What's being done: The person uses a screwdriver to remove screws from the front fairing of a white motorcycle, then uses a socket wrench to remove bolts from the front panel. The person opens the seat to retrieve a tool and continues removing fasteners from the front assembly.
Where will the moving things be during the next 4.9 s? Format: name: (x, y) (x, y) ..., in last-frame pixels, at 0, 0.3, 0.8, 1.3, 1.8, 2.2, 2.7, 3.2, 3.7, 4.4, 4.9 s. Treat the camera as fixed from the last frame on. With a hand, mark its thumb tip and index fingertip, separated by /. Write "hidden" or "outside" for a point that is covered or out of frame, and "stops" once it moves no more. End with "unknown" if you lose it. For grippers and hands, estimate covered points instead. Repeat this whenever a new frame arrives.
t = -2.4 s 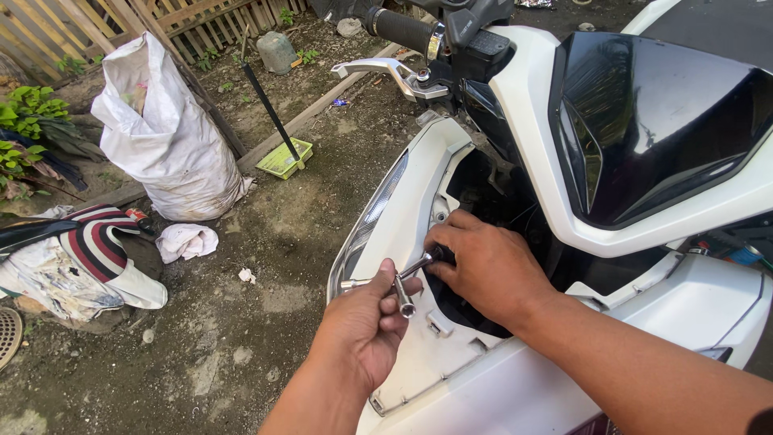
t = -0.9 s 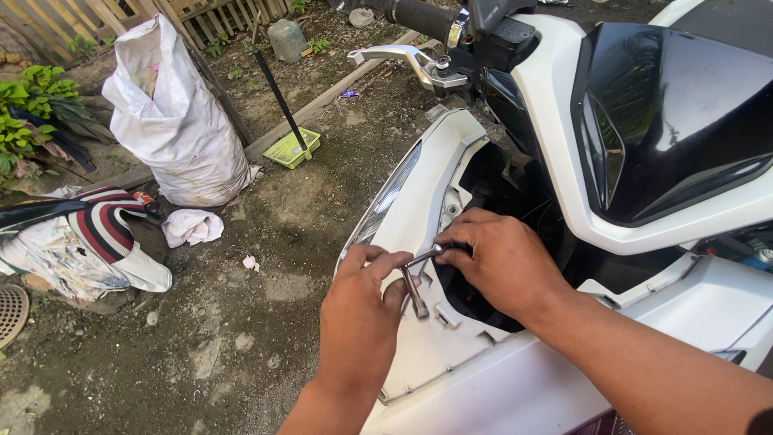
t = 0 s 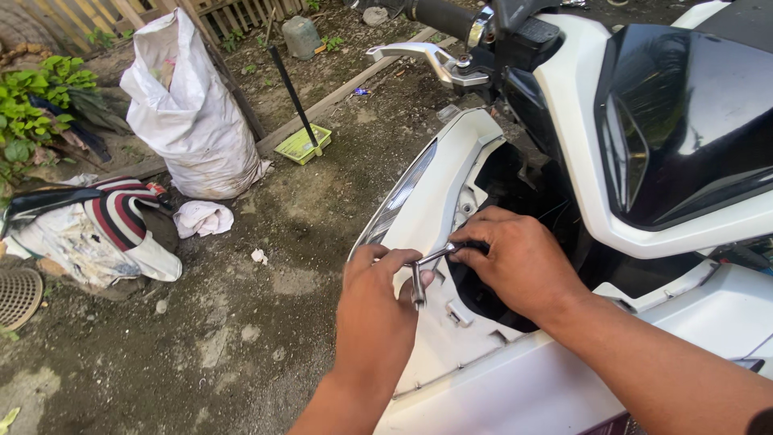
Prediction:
left hand: (423, 275)/(414, 257) (420, 253)/(422, 272) (414, 277)/(412, 251) (415, 251)/(427, 274) (419, 263)/(415, 249) (389, 264)/(350, 253) (417, 268)/(420, 246) (407, 257)/(420, 269) (415, 262)/(414, 266) (408, 281)/(389, 260) (416, 261)/(420, 286)

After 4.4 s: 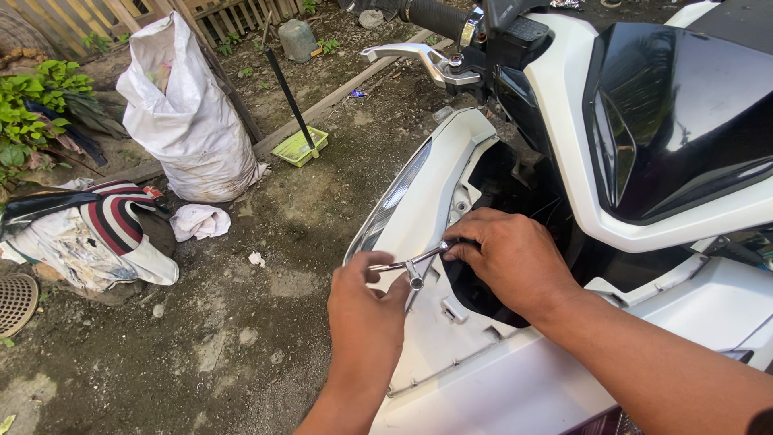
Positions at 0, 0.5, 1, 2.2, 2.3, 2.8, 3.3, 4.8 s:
left hand: (404, 282)/(385, 261) (411, 261)/(416, 286) (402, 285)/(407, 263) (411, 261)/(408, 287) (408, 253)/(417, 286) (405, 290)/(401, 261) (400, 254)/(412, 283) (423, 283)/(414, 261)

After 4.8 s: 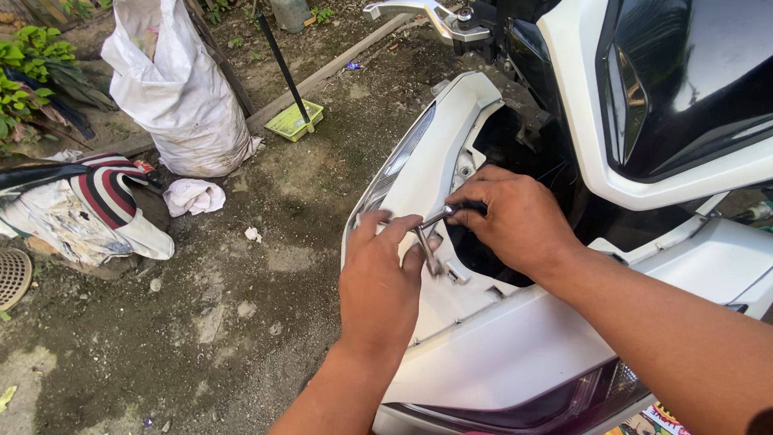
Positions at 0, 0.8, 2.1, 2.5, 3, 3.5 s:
left hand: (425, 240)/(417, 217) (405, 219)/(420, 246) (420, 245)/(401, 217) (417, 215)/(421, 227) (407, 243)/(394, 212) (405, 222)/(423, 237)

